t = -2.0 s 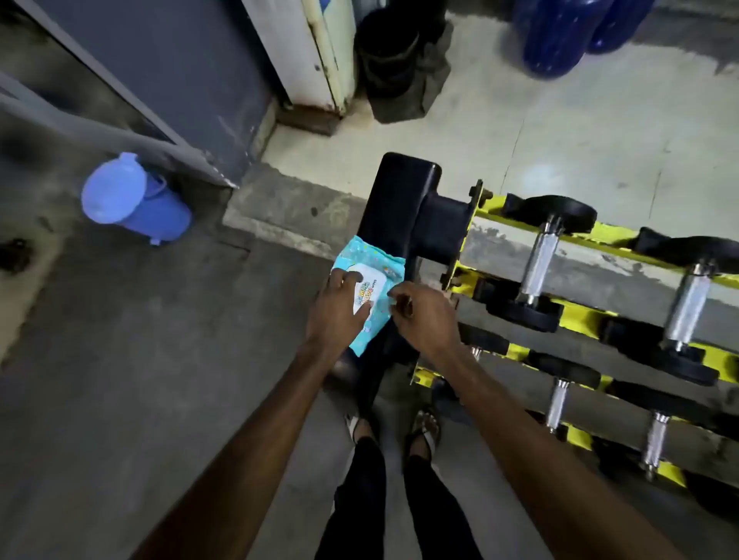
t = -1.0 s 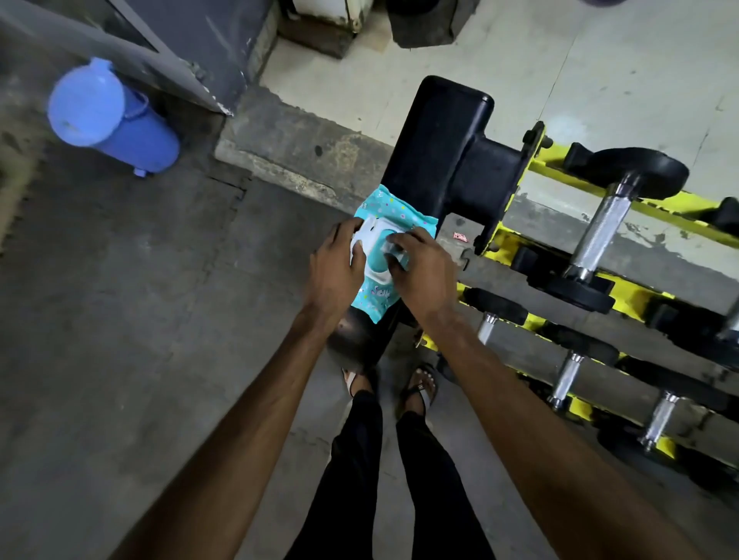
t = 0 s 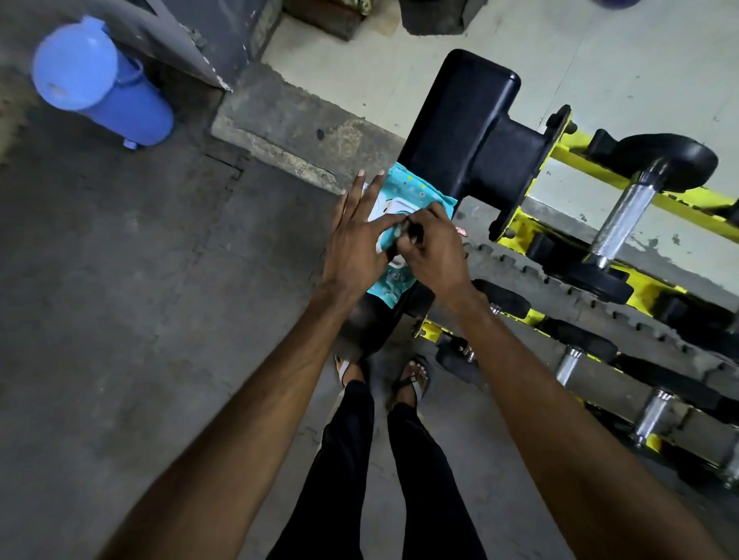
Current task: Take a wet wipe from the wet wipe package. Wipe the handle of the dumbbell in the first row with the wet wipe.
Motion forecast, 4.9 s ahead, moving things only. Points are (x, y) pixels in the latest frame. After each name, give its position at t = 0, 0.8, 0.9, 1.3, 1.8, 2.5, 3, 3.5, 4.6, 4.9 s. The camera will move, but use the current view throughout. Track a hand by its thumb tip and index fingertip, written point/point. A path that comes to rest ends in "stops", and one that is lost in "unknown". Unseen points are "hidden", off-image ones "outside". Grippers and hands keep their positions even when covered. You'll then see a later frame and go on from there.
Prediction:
white wet wipe: hidden hidden hidden (405, 237) (411, 236) (446, 260) (527, 295) (646, 324) (616, 260) (633, 222)
left hand: (385, 242)/(403, 215) (386, 232)/(399, 222) (391, 232)/(400, 222) (396, 231)/(399, 228) (408, 250)/(408, 225) (386, 241)/(406, 217) (520, 295)/(521, 272) (627, 313)/(640, 302) (573, 346)/(609, 294) (568, 342)/(587, 305)
right hand: (403, 234)/(405, 232) (406, 233)/(407, 240) (408, 228)/(409, 237) (409, 239)/(410, 248) (421, 237)/(420, 245) (471, 258)/(462, 260) (551, 294)/(564, 287) (656, 347)/(700, 319) (610, 263)/(633, 260) (625, 224)/(650, 224)

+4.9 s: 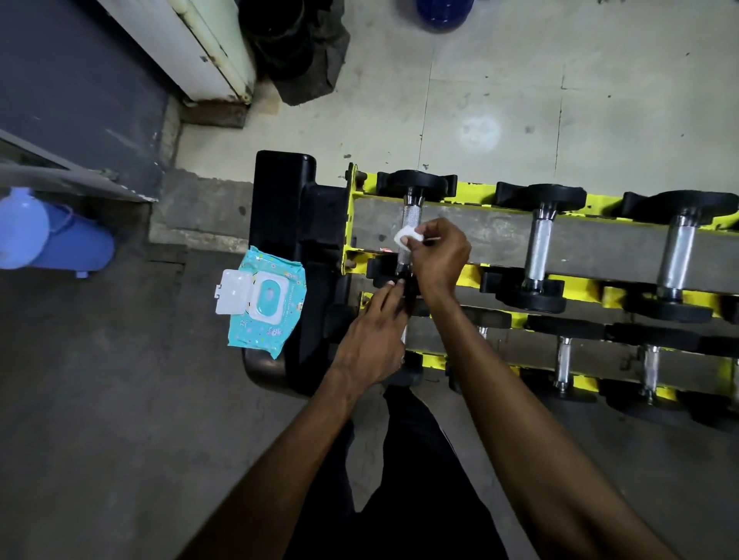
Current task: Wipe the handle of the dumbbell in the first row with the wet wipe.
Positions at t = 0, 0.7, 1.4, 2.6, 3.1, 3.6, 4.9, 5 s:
white wet wipe: (406, 237) (427, 207) (428, 206) (397, 218) (400, 265) (410, 261) (424, 249) (426, 231)
left hand: (391, 339)/(402, 306) (397, 344)/(411, 287) (400, 339)/(412, 287) (396, 348)/(412, 291) (392, 350)/(413, 294) (406, 351)/(411, 306) (404, 348)/(413, 292) (403, 347)/(414, 291)
right hand: (403, 240)/(417, 235) (425, 204)/(431, 207) (424, 212)/(428, 206) (417, 213)/(413, 219) (417, 264)/(407, 266) (414, 259)/(417, 255) (428, 242)/(423, 236) (427, 222)/(423, 220)

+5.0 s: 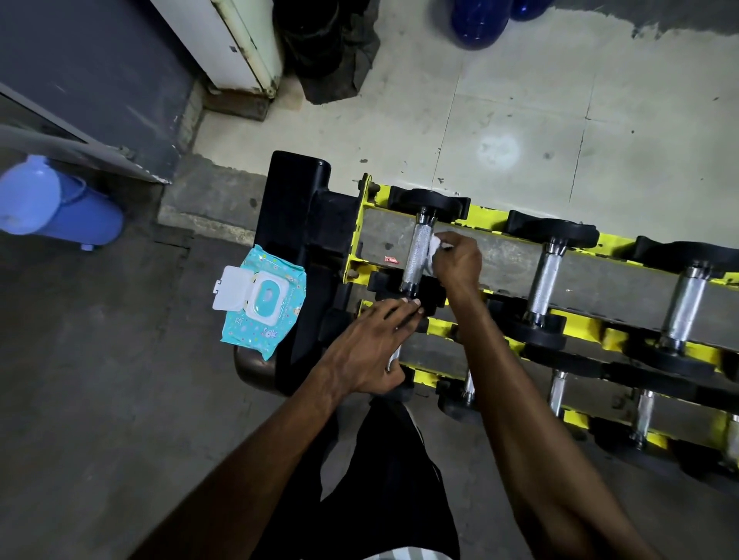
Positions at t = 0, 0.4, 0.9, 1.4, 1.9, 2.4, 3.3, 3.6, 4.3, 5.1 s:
white wet wipe: (433, 251) (408, 238) (421, 226) (412, 217) (400, 283) (418, 278) (429, 250) (412, 215) (414, 226) (402, 285)
right hand: (435, 242)/(431, 239) (432, 238)/(410, 231) (432, 228)/(429, 219) (432, 237)/(427, 235) (406, 287)/(403, 283) (421, 286)/(425, 279) (430, 267)/(423, 252) (433, 240)/(430, 231) (437, 242)/(426, 224) (408, 285)/(402, 278)

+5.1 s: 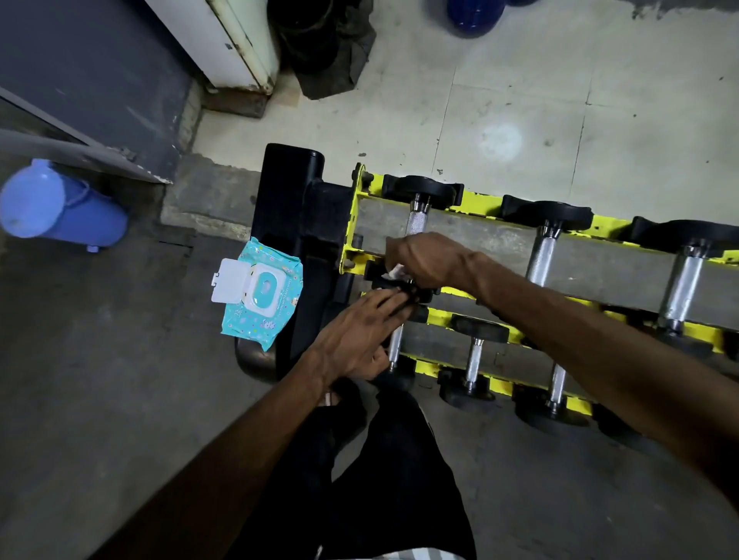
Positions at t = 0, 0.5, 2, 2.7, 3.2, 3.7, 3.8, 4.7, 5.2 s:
white wet wipe: (396, 272) (455, 267) (563, 238) (559, 252) (556, 247) (553, 243) (540, 245) (542, 304) (545, 296)
left hand: (381, 354)/(406, 305) (394, 350)/(412, 298) (528, 385)/(540, 350) (528, 384)/(551, 327) (526, 386)/(549, 328) (528, 385)/(549, 328) (528, 385)/(549, 327) (522, 387)/(550, 330) (531, 390)/(545, 344)
right hand: (402, 272)/(396, 266) (469, 272)/(464, 261) (564, 234)/(563, 233) (553, 260)/(550, 253) (563, 243)/(568, 240) (572, 251)/(563, 234) (567, 258)/(552, 234) (556, 313)/(544, 300) (543, 293)/(549, 295)

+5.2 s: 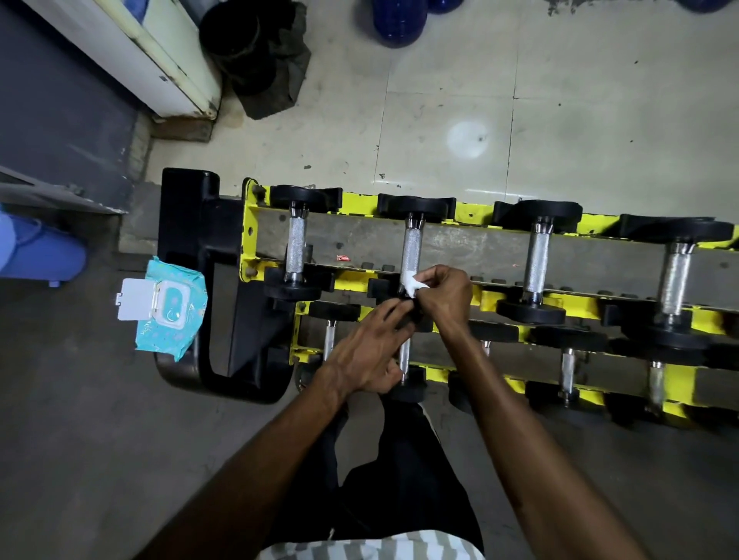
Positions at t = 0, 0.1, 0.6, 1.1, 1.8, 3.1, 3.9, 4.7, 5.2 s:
white wet wipe: (412, 284) (415, 281) (418, 277) (423, 270) (423, 241) (424, 263) (414, 228) (397, 271) (406, 293)
left hand: (393, 371)/(410, 327) (393, 369)/(409, 328) (392, 371)/(413, 318) (391, 369)/(414, 315) (391, 368)/(415, 311) (391, 371)/(416, 311) (390, 371)/(413, 321) (388, 367)/(414, 317) (384, 371)/(413, 315)
right hand: (411, 281)/(415, 282) (410, 275)/(417, 281) (414, 291)/(416, 291) (423, 285)/(411, 275) (426, 238)/(426, 232) (430, 277)/(422, 270) (424, 237)/(423, 228) (405, 256)/(396, 258) (429, 294)/(410, 293)

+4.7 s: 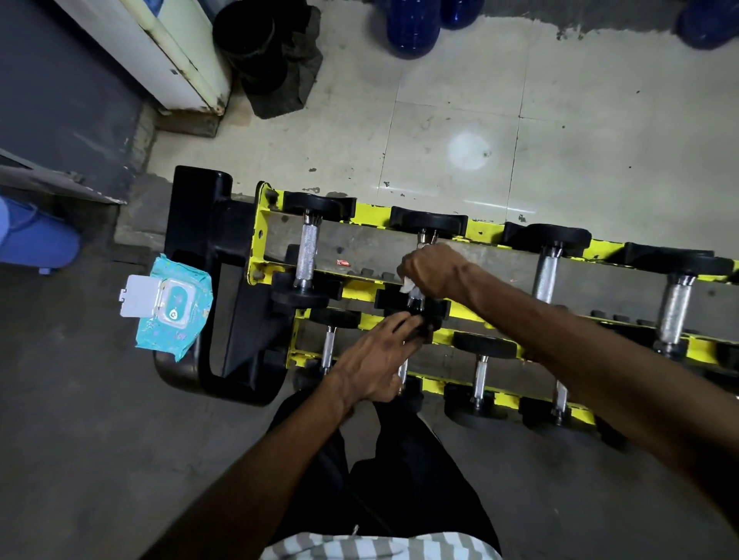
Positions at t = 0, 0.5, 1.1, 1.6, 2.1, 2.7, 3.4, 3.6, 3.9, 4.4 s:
white wet wipe: (408, 284) (416, 306) (540, 301) (536, 309) (548, 278) (578, 255) (559, 256) (558, 283) (555, 305) (550, 302)
left hand: (395, 379)/(423, 331) (391, 383)/(422, 328) (466, 388)/(483, 336) (532, 388)/(552, 341) (534, 388)/(552, 341) (535, 390)/(553, 336) (545, 398)/(558, 347) (543, 399)/(560, 342) stops
right hand: (417, 270)/(407, 271) (438, 309)/(419, 307) (556, 313)/(550, 303) (544, 320)/(543, 306) (560, 293)/(558, 281) (577, 257)/(564, 260) (561, 254)/(570, 255) (552, 289)/(561, 286) (554, 320)/(555, 309) (554, 313)/(552, 301)

